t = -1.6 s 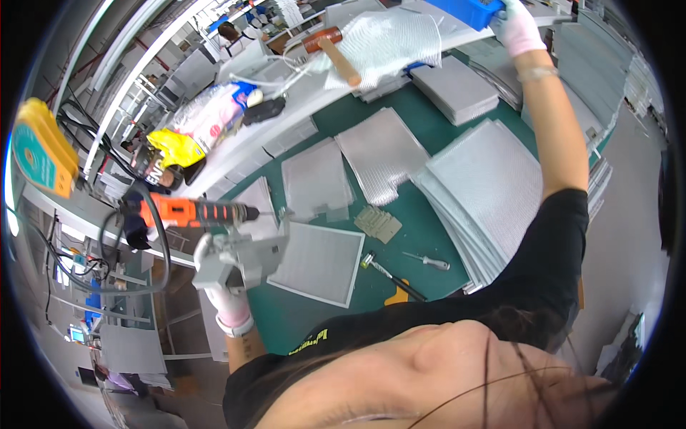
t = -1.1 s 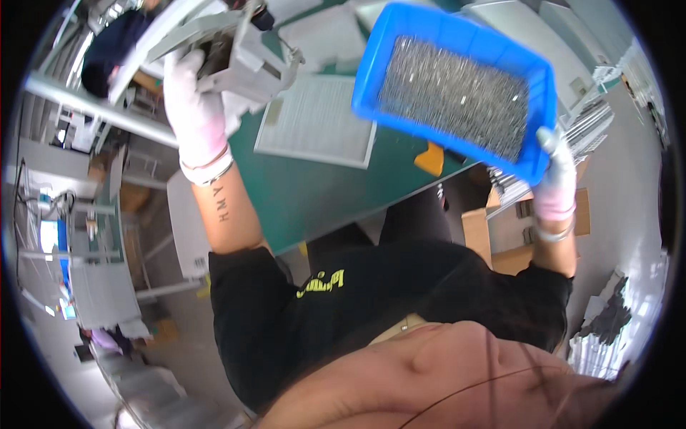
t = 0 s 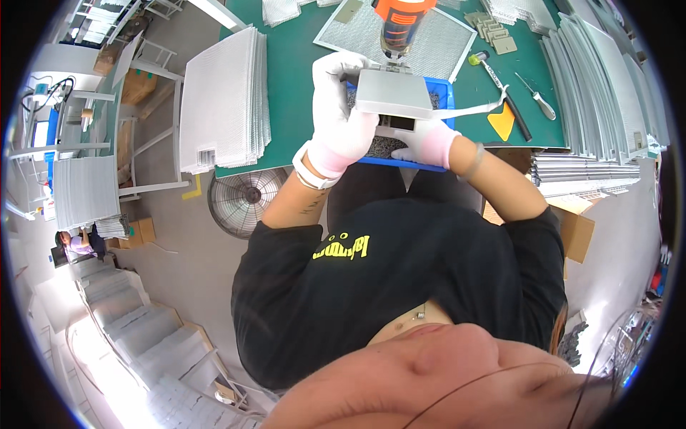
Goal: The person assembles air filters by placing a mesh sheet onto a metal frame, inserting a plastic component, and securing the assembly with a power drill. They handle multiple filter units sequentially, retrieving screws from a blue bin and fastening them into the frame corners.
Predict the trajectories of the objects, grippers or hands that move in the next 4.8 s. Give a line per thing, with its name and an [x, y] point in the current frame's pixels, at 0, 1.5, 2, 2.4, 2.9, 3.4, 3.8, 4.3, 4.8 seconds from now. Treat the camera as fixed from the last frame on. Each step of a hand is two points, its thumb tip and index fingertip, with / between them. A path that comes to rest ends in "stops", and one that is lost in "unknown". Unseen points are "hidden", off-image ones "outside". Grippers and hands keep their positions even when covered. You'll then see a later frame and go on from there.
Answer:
orange power drill with gray screw feeder: [397, 73] [406, 59] [394, 87] [406, 84] [421, 86] stops
handful of small screws: hidden [411, 139] [434, 154] [463, 138] [491, 119] [478, 120] [456, 121] [449, 121] [441, 123]
strip of white tape: [472, 109] [500, 88] [463, 106] [466, 84] [457, 74] [449, 64] [436, 71] stops
left hand: [375, 90]/[359, 67] [362, 60]/[355, 19] [381, 112]/[378, 77] [410, 106]/[400, 75] [431, 118]/[418, 82] [439, 129]/[420, 95] [434, 132]/[414, 95] [438, 131]/[415, 94] [431, 129]/[412, 90]
right hand: [397, 148]/[381, 127] [409, 116]/[406, 129] [431, 131]/[421, 142] [470, 111]/[455, 118] [520, 112]/[503, 101] [505, 116]/[492, 101] [481, 113]/[483, 103] [462, 117]/[468, 121] [461, 113]/[478, 111]

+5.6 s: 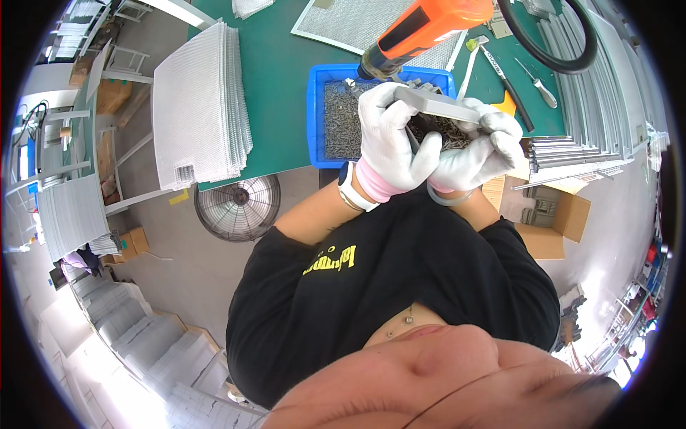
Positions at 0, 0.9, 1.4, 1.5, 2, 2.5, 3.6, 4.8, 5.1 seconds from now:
orange power drill with gray screw feeder: [422, 88] [406, 79] [388, 80] [392, 81] [395, 84] [397, 84] [384, 80] [413, 92] [421, 94]
handful of small screws: [447, 132] [427, 112] [406, 109] [408, 109] [412, 116] [413, 118] [402, 113] hidden hidden
strip of white tape: [468, 71] [453, 61] [436, 60] [438, 59] [453, 63] [443, 69] [449, 78] [461, 126] [441, 122]
left hand: [433, 136]/[421, 96] [399, 117]/[399, 77] [378, 116]/[368, 76] [378, 120]/[376, 75] [386, 124]/[383, 83] [384, 124]/[381, 84] [372, 121]/[369, 79] [413, 153]/[405, 113] [422, 166]/[418, 111]
right hand: [487, 130]/[503, 138] [488, 110]/[492, 93] [417, 120]/[405, 83] [417, 114]/[407, 77] [442, 107]/[420, 98] [444, 112]/[433, 116] [434, 111]/[418, 97] [463, 131]/[470, 114] [456, 138]/[460, 121]

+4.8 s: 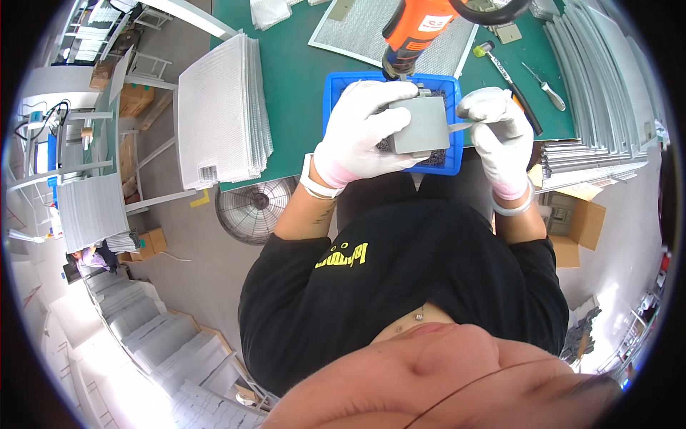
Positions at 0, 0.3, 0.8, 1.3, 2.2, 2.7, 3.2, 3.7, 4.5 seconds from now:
orange power drill with gray screw feeder: [418, 97] [422, 99] [425, 92] [431, 90] [474, 75] [500, 57] [569, 42] outside outside
strip of white tape: [463, 127] [443, 123] [409, 119] [416, 123] [487, 113] [526, 77] hidden hidden hidden
left hand: [421, 154]/[410, 115] [429, 166]/[421, 113] [426, 149]/[412, 100] [414, 128]/[409, 132] [461, 151]/[455, 97] [393, 40]/[397, 4] [421, 63]/[444, 68] [399, 32]/[422, 31] outside
right hand: [465, 131]/[471, 115] [457, 137]/[458, 120] [428, 135]/[417, 104] [434, 137]/[427, 106] [516, 80]/[506, 64] [554, 135]/[551, 77] unknown

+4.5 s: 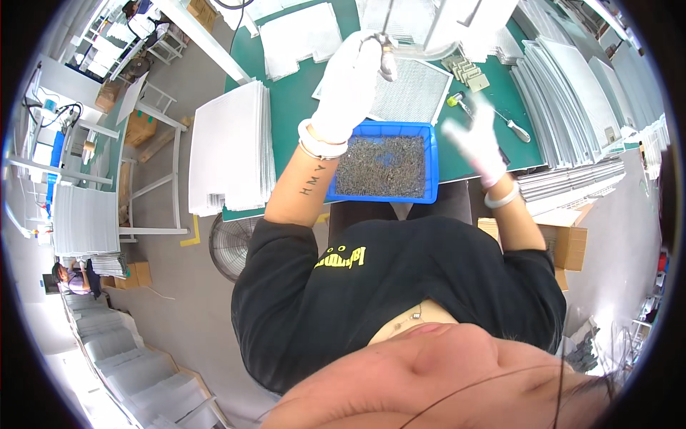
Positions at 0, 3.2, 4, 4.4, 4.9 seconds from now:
orange power drill with gray screw feeder: [456, 19] hidden outside stops
left hand: [373, 48]/[388, 46] [322, 350]/[358, 391] [362, 374]/[382, 405] [302, 427]/outside [380, 388]/outside
right hand: [445, 126]/[474, 91] [597, 236]/[600, 208] [591, 216]/[587, 191] [597, 199]/[590, 175] [595, 195]/[586, 173]

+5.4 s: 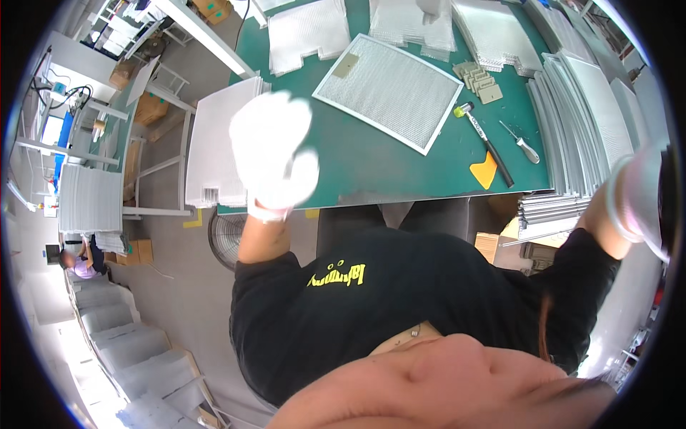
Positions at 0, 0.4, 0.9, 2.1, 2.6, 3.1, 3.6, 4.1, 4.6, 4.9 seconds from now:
orange power drill with gray screw feeder: [431, 9] [431, 9] [431, 9] hidden hidden [519, 24] [518, 29] outside [494, 32] [494, 33]
metal-framed mesh air filter: [389, 92] [394, 91] [366, 120] [328, 107] [327, 103] [334, 103] [334, 105] [341, 99] stops
left hand: [305, 140]/[303, 111] [339, 78]/[322, 71] [292, 125]/[286, 119] [429, 129]/[411, 119] [432, 124]/[410, 122] [438, 114]/[413, 116] [443, 114]/[415, 115] [418, 98]/[421, 75] [411, 103]/[418, 81] [437, 118]/[432, 93]
right hand: [616, 225]/[621, 193] [433, 141]/[446, 120] [441, 130]/[439, 123] unknown

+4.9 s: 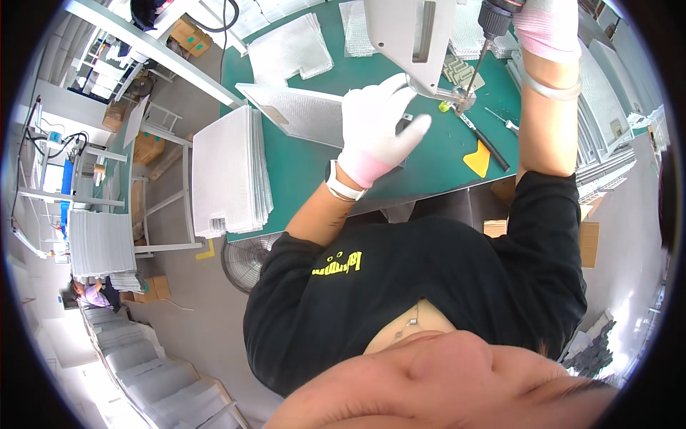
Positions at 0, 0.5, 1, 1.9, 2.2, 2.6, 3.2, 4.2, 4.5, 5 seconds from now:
orange power drill with gray screw feeder: [437, 30] [444, 41] [412, 37] [336, 58] [312, 74] [308, 105] [402, 70] [372, 31] [389, 40] [391, 98]
strip of white tape: hidden hidden hidden [258, 62] [260, 82] [273, 124] [401, 15] hidden hidden [339, 113]
metal-framed mesh air filter: [325, 119] [323, 119] [317, 121] [323, 136] [320, 131] [316, 124] [310, 114] [338, 178] [365, 190] [410, 212]
left hand: [420, 118]/[411, 94] [425, 121]/[407, 99] [418, 126]/[406, 116] [421, 118]/[416, 108] [419, 120]/[412, 112] [413, 131]/[399, 119] [416, 119]/[403, 106] [328, 205]/[315, 185] [334, 159]/[325, 153] [398, 203]/[388, 194]

